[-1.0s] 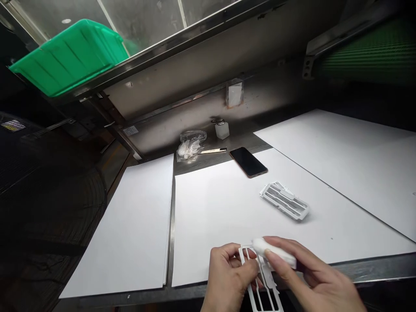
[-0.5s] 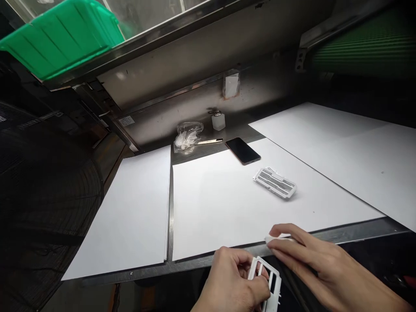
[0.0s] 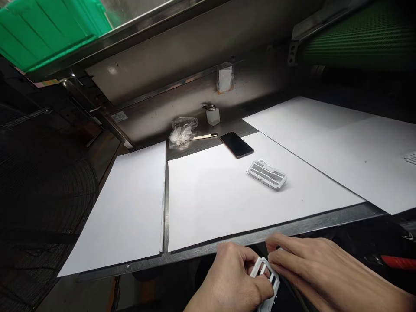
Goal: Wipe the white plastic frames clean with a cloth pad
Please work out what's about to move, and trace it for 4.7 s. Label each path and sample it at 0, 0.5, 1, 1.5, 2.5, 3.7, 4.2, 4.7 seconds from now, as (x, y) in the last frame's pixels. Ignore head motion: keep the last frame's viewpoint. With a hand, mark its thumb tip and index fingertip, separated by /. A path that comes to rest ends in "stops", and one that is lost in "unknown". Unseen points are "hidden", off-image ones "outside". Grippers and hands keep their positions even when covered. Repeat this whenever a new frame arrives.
white plastic frame: (265, 283) (270, 285) (268, 282) (269, 282) (296, 261) (250, 260) (257, 267) (260, 267)
left hand: (267, 289)/(263, 287) (271, 285)/(271, 285) (280, 270)/(275, 273) (278, 261)/(275, 262) (271, 284)/(260, 257) (249, 258)/(261, 237) (237, 235)/(263, 241) (244, 236)/(260, 238)
right hand: (277, 269)/(283, 277) (278, 261)/(287, 281) (314, 252)/(326, 273) (278, 247)/(280, 264) (311, 242)/(312, 253) unknown

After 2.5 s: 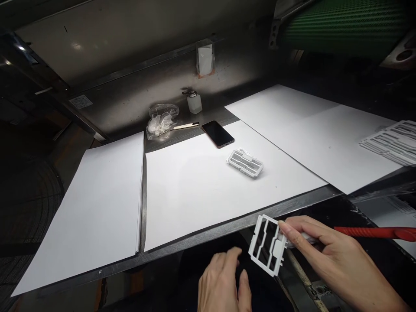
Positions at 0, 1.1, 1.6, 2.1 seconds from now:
white plastic frame: (268, 245) (226, 251) (232, 256) (235, 256)
left hand: (245, 268)/(237, 243) (224, 250)/(237, 226) (215, 226)/(239, 229) (220, 227)/(237, 227)

